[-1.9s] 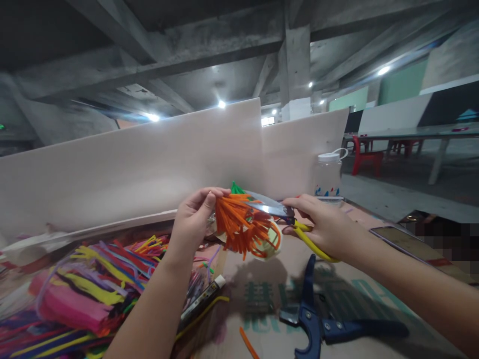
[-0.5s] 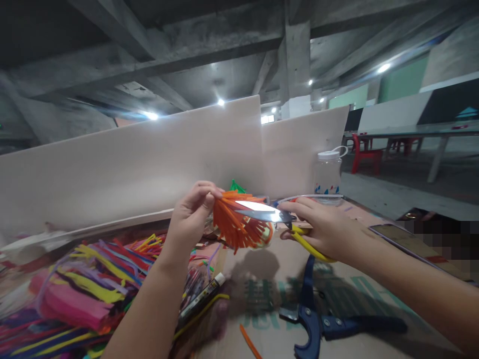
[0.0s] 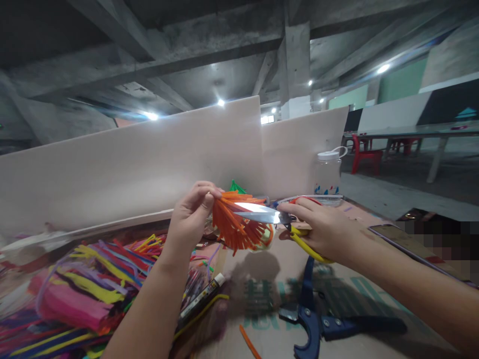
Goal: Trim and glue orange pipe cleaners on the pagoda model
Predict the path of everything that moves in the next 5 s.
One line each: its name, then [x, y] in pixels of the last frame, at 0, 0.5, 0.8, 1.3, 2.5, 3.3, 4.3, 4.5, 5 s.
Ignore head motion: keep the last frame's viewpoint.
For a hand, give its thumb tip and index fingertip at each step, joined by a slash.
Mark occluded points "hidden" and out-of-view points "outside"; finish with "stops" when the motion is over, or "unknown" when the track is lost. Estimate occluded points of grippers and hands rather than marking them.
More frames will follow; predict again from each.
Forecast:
scissors with red and yellow handles: [284, 219] [285, 219] [291, 210] [285, 217] [283, 219] [284, 220] [283, 219] [283, 220] [288, 211]
left hand: [212, 194]/[221, 198] [211, 194]/[220, 197] [212, 192]/[219, 197] [209, 192]/[216, 195] [208, 189]/[216, 191] [210, 191]/[219, 194] [211, 190]/[219, 195] [211, 190]/[220, 194] [210, 186]/[214, 190]
right hand: [290, 226]/[279, 211] [293, 224]/[279, 210] [283, 223]/[281, 202] [285, 226]/[280, 209] [284, 227]/[278, 208] [283, 230]/[277, 214] [284, 231]/[276, 213] [281, 233]/[276, 214] [293, 217]/[285, 200]

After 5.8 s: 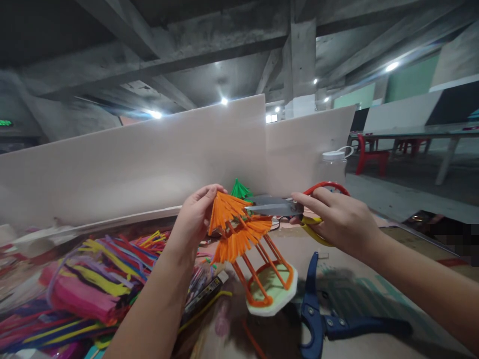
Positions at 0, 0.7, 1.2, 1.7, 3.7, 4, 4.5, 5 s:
orange pipe-cleaner pagoda model: [245, 245] [252, 242] [251, 238] [250, 214] [255, 237] stops
scissors with red and yellow handles: [296, 209] [289, 227] [291, 225] [290, 221] hidden [311, 237] stops
left hand: [221, 186]/[222, 192] [245, 203]/[249, 210] [247, 203]/[248, 207] [223, 187]/[226, 189] [199, 268]/[191, 264] [191, 291]/[185, 272] [194, 274]/[192, 248] [197, 258]/[196, 245]
right hand: [302, 213]/[293, 198] [278, 231]/[278, 219] [280, 230]/[282, 220] [291, 229]/[281, 211] unknown

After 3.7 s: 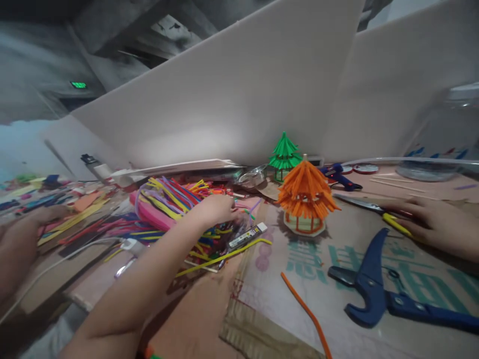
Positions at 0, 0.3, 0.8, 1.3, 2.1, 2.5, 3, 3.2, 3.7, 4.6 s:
scissors with red and yellow handles: hidden [380, 211] [382, 213] [383, 212] [384, 213] [406, 216] [437, 222] stops
blue pipe cutter: [385, 297] [385, 297] [385, 297] [385, 297] [385, 297] [385, 297] [368, 273] [366, 267] outside hidden
small pink-handled snips: hidden hidden hidden hidden hidden hidden [300, 301] [276, 270] [242, 197] [336, 218]
single orange pipe cleaner: [311, 315] [311, 315] [311, 315] [311, 315] [311, 315] [311, 315] outside [317, 345] [263, 223] hidden
left hand: [240, 216]/[232, 212] [233, 233]/[226, 217] [235, 220]/[231, 200] [237, 208]/[235, 198] [233, 238]/[227, 241] [244, 209]/[237, 210] [293, 303]/[290, 303] [269, 273]/[263, 275] [250, 203]/[234, 212] [370, 225]/[339, 234]

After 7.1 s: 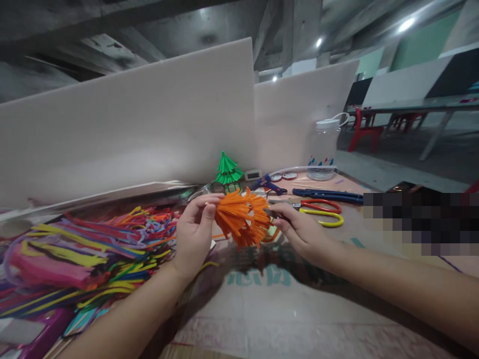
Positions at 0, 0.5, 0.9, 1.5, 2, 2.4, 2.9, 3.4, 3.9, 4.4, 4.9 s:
orange pipe-cleaner pagoda model: [245, 216] [268, 219] stops
small pink-handled snips: [272, 214] [277, 237] stops
left hand: [213, 201]/[219, 202] [236, 233]/[236, 230] [236, 229]/[232, 234] [233, 231]/[231, 250] [235, 235]/[233, 255] stops
right hand: [274, 220]/[264, 213] [286, 240]/[274, 230] stops

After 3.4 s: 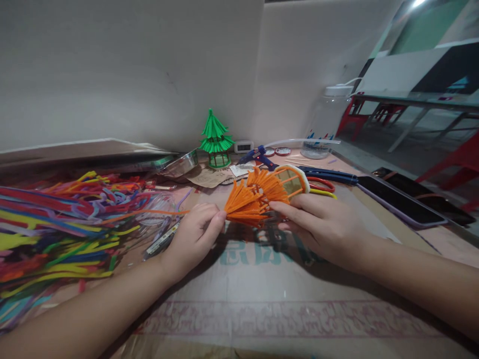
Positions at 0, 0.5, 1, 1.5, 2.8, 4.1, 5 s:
orange pipe-cleaner pagoda model: [263, 193] [263, 194] [263, 193] [263, 194] [263, 195] [208, 235] [256, 217]
small pink-handled snips: [272, 215] [271, 218] [272, 216] [270, 218] [273, 217] [275, 179] [290, 175]
left hand: [223, 213]/[221, 235] [222, 214]/[219, 235] [222, 213]/[220, 235] [223, 213]/[220, 235] [222, 214]/[218, 236] [200, 178]/[215, 181] [225, 123]/[235, 145]
right hand: [282, 222]/[273, 209] [283, 222]/[272, 210] [283, 224]/[272, 210] [284, 223]/[271, 210] [287, 219]/[273, 210] [281, 192]/[273, 177] [303, 187]/[293, 161]

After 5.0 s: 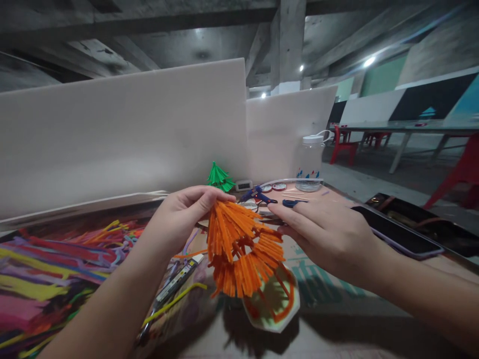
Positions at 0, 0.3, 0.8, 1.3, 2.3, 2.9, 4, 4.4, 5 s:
orange pipe-cleaner pagoda model: [247, 257] [247, 258] [248, 258] [248, 256] [244, 248] [239, 250] [241, 258] stops
small pink-handled snips: [272, 219] [271, 220] [271, 219] [273, 219] [273, 224] [270, 225] stops
right hand: [285, 228]/[272, 210] [287, 230]/[270, 211] [288, 226]/[272, 209] [288, 228]/[272, 208] [284, 234]/[271, 212] [280, 233]/[269, 216] stops

